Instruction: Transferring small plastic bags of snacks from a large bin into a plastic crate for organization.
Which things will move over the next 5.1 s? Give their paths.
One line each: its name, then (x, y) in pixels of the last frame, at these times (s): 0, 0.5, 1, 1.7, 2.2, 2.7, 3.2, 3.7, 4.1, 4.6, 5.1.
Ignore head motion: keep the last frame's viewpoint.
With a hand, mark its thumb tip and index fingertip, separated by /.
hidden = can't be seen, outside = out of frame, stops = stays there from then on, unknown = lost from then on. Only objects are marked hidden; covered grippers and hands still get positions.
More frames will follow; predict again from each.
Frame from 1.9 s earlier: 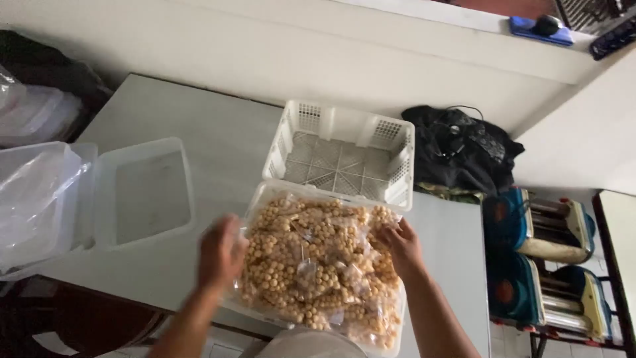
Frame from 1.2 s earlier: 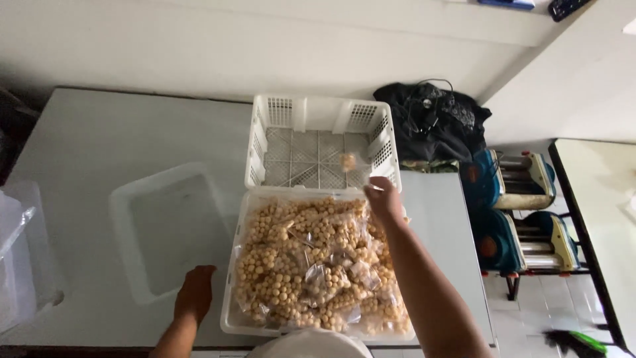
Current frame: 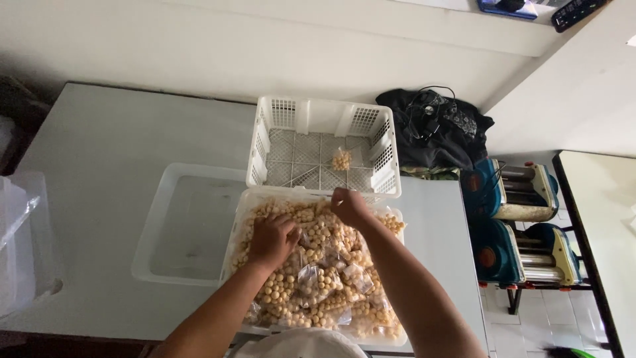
small bag of snack balls: (324, 209) (329, 208) (363, 159) stops
small bag of snack balls: (295, 223) (301, 215) (299, 213) (316, 144) stops
small bag of snack balls: hidden hidden hidden (317, 216) (336, 182) (332, 175) (332, 175) (332, 175) (332, 175) (332, 175) hidden
small bag of snack balls: hidden hidden hidden hidden (276, 222) (296, 220) (320, 169) (317, 164) (317, 164) (317, 164) hidden
small bag of snack balls: hidden hidden hidden hidden hidden hidden hidden (304, 201) (334, 162) (334, 162) hidden
small bag of snack balls: hidden hidden hidden hidden hidden hidden (299, 247) (287, 246) (287, 231) (309, 196) (320, 166)
small bag of snack balls: hidden hidden hidden hidden hidden hidden hidden hidden hidden (268, 216) (294, 217)
left hand: (297, 228)/(296, 228) (296, 219)/(299, 219) (291, 208)/(294, 208) (285, 230)/(284, 221) (269, 209)/(269, 217) (285, 202)/(285, 207) (303, 246)/(301, 228) (281, 233)/(283, 228) (272, 207)/(280, 216) (249, 212)/(261, 209) (273, 207)/(277, 202)
right hand: (330, 207)/(331, 205) (333, 203)/(334, 199) (306, 224)/(304, 218) (319, 225)/(320, 225) (357, 182)/(357, 180) (299, 218)/(296, 214) (318, 199)/(326, 183) (320, 202)/(316, 200) (307, 229)/(297, 215) (309, 203)/(318, 189) (302, 223)/(309, 230)

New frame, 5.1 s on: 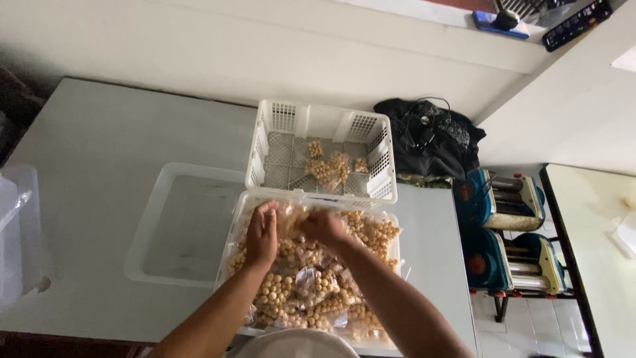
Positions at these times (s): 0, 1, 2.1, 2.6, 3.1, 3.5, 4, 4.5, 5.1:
small bag of snack balls: (290, 219) (323, 169) hidden hidden hidden hidden hidden hidden hidden
small bag of snack balls: hidden (283, 253) (282, 230) (334, 180) hidden hidden hidden hidden hidden
small bag of snack balls: hidden hidden hidden hidden (332, 196) (334, 181) hidden hidden hidden
small bag of snack balls: hidden hidden hidden hidden (295, 245) (288, 244) (315, 171) (308, 171) (308, 171)
small bag of snack balls: hidden hidden hidden hidden hidden hidden (316, 234) (318, 239) (337, 140)
small bag of snack balls: hidden hidden hidden hidden hidden hidden hidden (301, 255) (302, 228)
left hand: (271, 209)/(275, 204) (276, 264)/(274, 250) (288, 237)/(281, 225) (288, 255)/(293, 243) (287, 245)/(289, 247) (288, 251)/(287, 239) (310, 216)/(291, 190) (307, 270)/(301, 260) (304, 235)/(299, 213)
right hand: (298, 226)/(304, 232) (321, 201)/(329, 189) (314, 208)/(315, 198) (325, 204)/(334, 192) (342, 200)/(346, 187) (334, 228)/(321, 231) (321, 243)/(323, 236) (319, 250)/(314, 240) (313, 233)/(312, 226)

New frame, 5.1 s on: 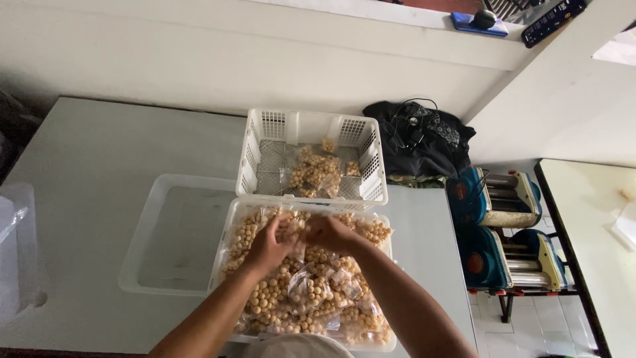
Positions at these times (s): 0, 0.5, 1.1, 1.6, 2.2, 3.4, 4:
small bag of snack balls: (296, 235) (324, 184) hidden hidden hidden hidden hidden
small bag of snack balls: hidden (338, 240) (342, 188) (339, 193) hidden hidden hidden
small bag of snack balls: hidden hidden (299, 271) (300, 264) (327, 196) hidden hidden
small bag of snack balls: hidden hidden hidden hidden hidden (311, 183) (277, 153)
small bag of snack balls: hidden hidden hidden hidden hidden (336, 249) (343, 227)
left hand: (296, 241)/(292, 220) (317, 282)/(311, 276) (302, 265)/(301, 263) (299, 254)/(299, 256) (318, 191)/(304, 184) (308, 207)/(295, 196) (294, 302)/(294, 290)
right hand: (306, 239)/(306, 233) (341, 242)/(333, 242) (359, 190)/(356, 195) (354, 231)/(348, 224) (349, 247)/(350, 242) (337, 256)/(342, 249) (342, 223)/(346, 223)

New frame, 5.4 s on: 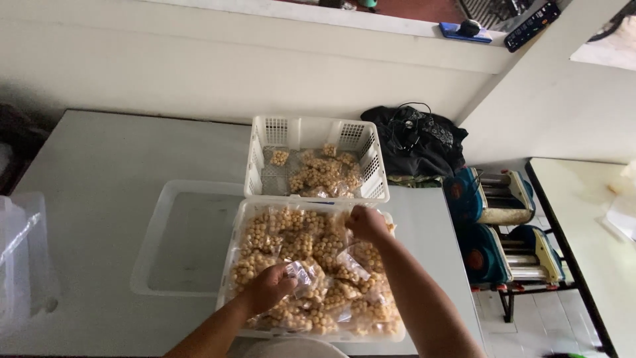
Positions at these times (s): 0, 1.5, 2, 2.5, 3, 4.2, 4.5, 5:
small bag of snack balls: (300, 273) (347, 270) (352, 234) (326, 187) hidden hidden hidden hidden
small bag of snack balls: hidden hidden (364, 228) (366, 226) (344, 181) hidden hidden hidden
small bag of snack balls: hidden hidden hidden hidden hidden (349, 263) (352, 267) (359, 184)
left hand: (294, 281)/(296, 284) (343, 267)/(339, 263) (343, 234)/(342, 237) (330, 213)/(321, 201) (282, 292)/(287, 271) (277, 292)/(284, 276) (278, 290)/(281, 287) (295, 286)/(286, 274)
right hand: (349, 219)/(352, 221) (372, 190)/(373, 186) (374, 231)/(372, 230) (373, 233)/(375, 230) (357, 190)/(361, 186) (360, 256)/(360, 259) (361, 266)/(364, 267) (355, 226)/(350, 218)

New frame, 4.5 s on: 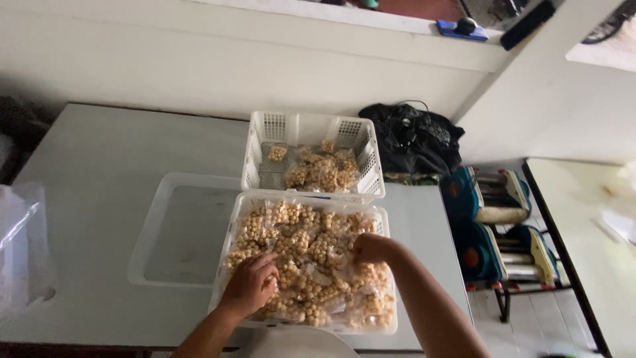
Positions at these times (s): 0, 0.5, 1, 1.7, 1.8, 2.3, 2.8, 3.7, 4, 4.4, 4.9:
small bag of snack balls: (347, 261) (355, 179) (361, 178) hidden hidden hidden hidden hidden hidden hidden hidden
small bag of snack balls: hidden hidden (316, 264) (322, 253) (328, 248) hidden hidden hidden hidden hidden hidden
small bag of snack balls: hidden hidden hidden hidden hidden (341, 268) (343, 211) hidden hidden hidden hidden
small bag of snack balls: hidden hidden hidden hidden hidden hidden (357, 247) (353, 225) hidden hidden hidden
small bag of snack balls: hidden hidden hidden hidden hidden hidden hidden (342, 284) (340, 280) (344, 280) (350, 221)
left hand: (272, 281)/(275, 278) (289, 277)/(281, 265) (324, 282)/(302, 288) (333, 255)/(316, 245) (339, 255)/(322, 239) (336, 268)/(335, 264) (337, 207)/(329, 209) (344, 302)/(342, 274) (337, 281)/(334, 279) (345, 291)/(343, 272) (346, 218)/(344, 230)
right hand: (355, 260)/(358, 261) (350, 221)/(346, 213) (323, 261)/(324, 255) (336, 251)/(331, 247) (336, 249)/(341, 253) (352, 241)/(351, 232) (357, 255)/(356, 243) (358, 222)/(360, 221) (360, 263)/(364, 252) (366, 261)/(372, 248) (370, 269)/(368, 255)

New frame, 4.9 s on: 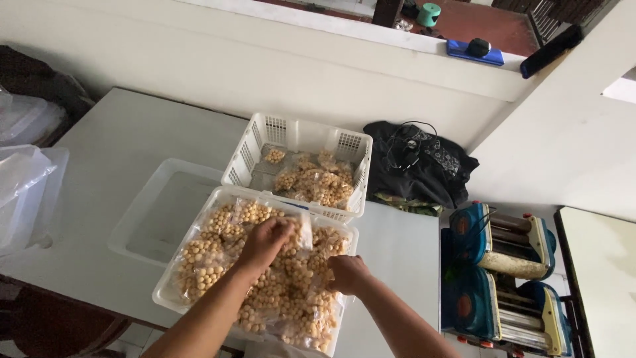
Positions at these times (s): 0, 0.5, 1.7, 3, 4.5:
small bag of snack balls: (322, 272) (323, 260) hidden hidden hidden
left hand: (292, 229)/(292, 241) (310, 254)/(304, 232) (293, 252)/(286, 256) (271, 292)/(268, 292) (221, 248)/(228, 233)
right hand: (328, 288)/(331, 274) (329, 269)/(336, 258) (334, 261)/(329, 249) (359, 220)/(352, 225) (279, 227)/(291, 215)

